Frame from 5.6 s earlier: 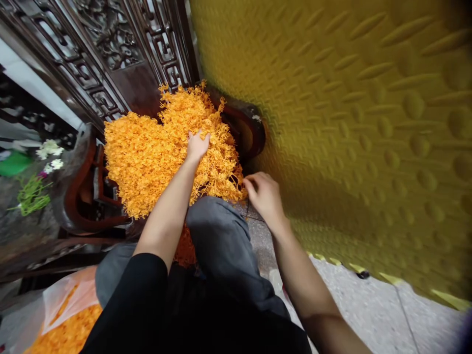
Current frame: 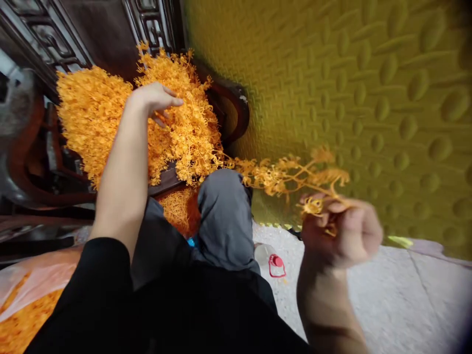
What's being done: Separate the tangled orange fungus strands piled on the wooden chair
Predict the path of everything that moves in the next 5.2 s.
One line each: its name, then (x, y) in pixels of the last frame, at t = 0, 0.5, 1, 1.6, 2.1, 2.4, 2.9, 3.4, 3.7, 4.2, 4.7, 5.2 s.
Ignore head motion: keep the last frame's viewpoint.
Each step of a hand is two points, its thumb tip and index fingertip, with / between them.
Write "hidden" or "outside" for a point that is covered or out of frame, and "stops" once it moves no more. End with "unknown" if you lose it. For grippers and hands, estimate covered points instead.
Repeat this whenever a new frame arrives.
branching sprig of orange strands: (291, 179) (195, 178) (108, 178) (88, 164) (81, 177) (87, 190) (39, 232) (53, 201) (33, 195) (30, 184) (53, 198) (53, 198)
left hand: (185, 105)/(180, 103) (126, 152)/(169, 161) (50, 130)/(75, 131) (74, 150)/(93, 171) (76, 185)/(94, 181) (83, 189)/(96, 194) (64, 194)/(53, 218) (46, 176)/(51, 200) (21, 184)/(37, 185) (8, 170)/(25, 175) (35, 159)/(35, 172) (23, 140)/(19, 158)

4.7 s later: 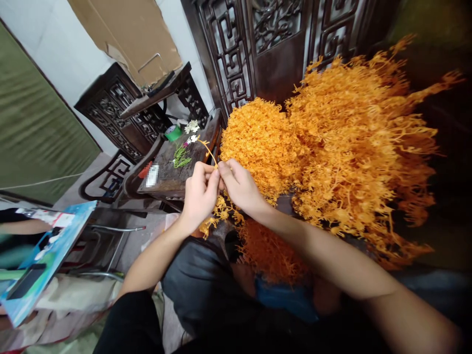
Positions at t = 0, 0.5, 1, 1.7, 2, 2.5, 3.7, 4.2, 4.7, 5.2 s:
branching sprig of orange strands: (218, 197) (218, 197) (208, 191) (209, 188) (206, 190) (198, 222) (216, 192) (217, 189) (216, 189) (214, 185)
left hand: (221, 170)/(216, 176) (222, 158)/(214, 166) (200, 154)/(198, 160) (204, 161)/(199, 159) (206, 159)/(204, 159) (224, 183)/(219, 194) (208, 165)/(208, 172) (205, 163)/(204, 166) (206, 167)/(206, 171) (206, 163)/(203, 167)
right hand: (218, 161)/(223, 177) (222, 148)/(232, 162) (238, 137)/(244, 151) (230, 149)/(224, 158) (217, 180)/(221, 182) unknown

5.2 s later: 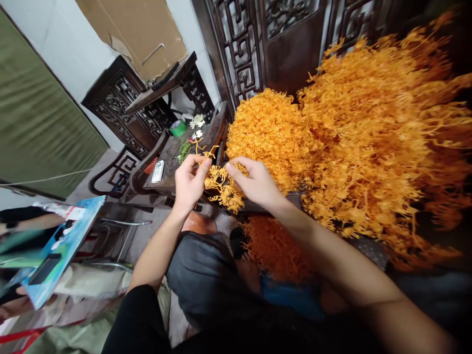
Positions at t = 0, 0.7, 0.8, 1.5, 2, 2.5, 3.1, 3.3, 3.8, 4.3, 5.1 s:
branching sprig of orange strands: (220, 182) (225, 181) (226, 181) (231, 181) (216, 186) (218, 189) (223, 195) (222, 190) (207, 186) (197, 175) (182, 159)
left hand: (212, 159)/(208, 164) (231, 170)/(221, 165) (229, 170)/(219, 165) (245, 176)/(223, 175) (231, 175)/(210, 174) (228, 174)/(208, 175) (227, 189)/(205, 185) (228, 192)/(209, 188) (206, 172)/(188, 174) unknown
right hand: (225, 164)/(227, 171) (231, 161)/(231, 165) (229, 163)/(227, 161) (232, 161)/(235, 167) (270, 132)/(274, 141) (242, 158)/(235, 158) (239, 163)/(235, 163) (234, 164)/(236, 171) (237, 163)/(240, 172) (258, 145)/(257, 157) (230, 198)/(237, 209)

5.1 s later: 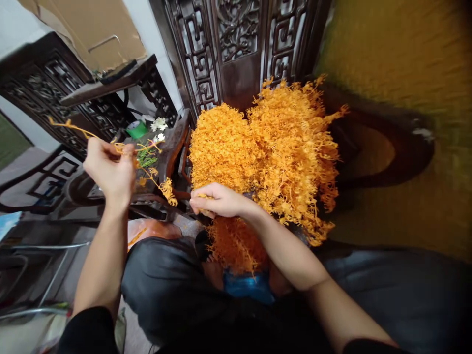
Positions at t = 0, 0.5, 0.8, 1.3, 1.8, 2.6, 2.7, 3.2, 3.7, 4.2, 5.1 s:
branching sprig of orange strands: (136, 162) (200, 167) (218, 168) (171, 171) (181, 176) (179, 169) (180, 172) (185, 175) (187, 181) (187, 176) (171, 167)
right hand: (188, 201)/(196, 211) (201, 174)/(197, 159) (212, 164)/(214, 157) (229, 157)/(225, 155) (185, 177)/(182, 163) (180, 182)/(179, 174) (179, 183)/(180, 172) (194, 174)/(190, 172) (181, 182)/(181, 179) (198, 177)/(198, 183) (192, 171)/(189, 172)

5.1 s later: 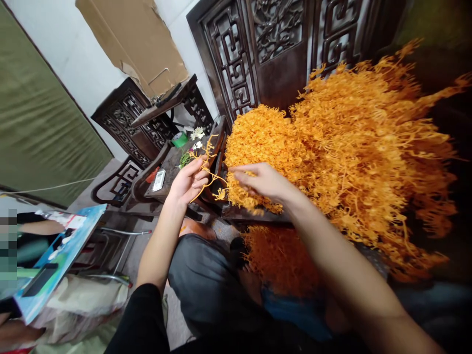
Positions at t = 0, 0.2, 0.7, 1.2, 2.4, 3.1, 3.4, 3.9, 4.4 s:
branching sprig of orange strands: (210, 172) (217, 185) (232, 184) (204, 182) (216, 182) (214, 171) (220, 173) (206, 164) (199, 150)
left hand: (205, 160)/(206, 158) (206, 155)/(207, 153) (231, 182)/(215, 176) (210, 168)/(205, 170) (225, 175)/(217, 180) (205, 157)/(200, 163) (219, 160)/(215, 166) (198, 154)/(194, 161) (191, 153)/(186, 161)
right hand: (230, 177)/(226, 177) (223, 177)/(226, 185) (231, 164)/(230, 171) (266, 152)/(258, 156) (222, 172)/(222, 170) (219, 188)/(210, 180) (225, 187)/(220, 173) (222, 189)/(214, 178) (230, 180)/(231, 183)

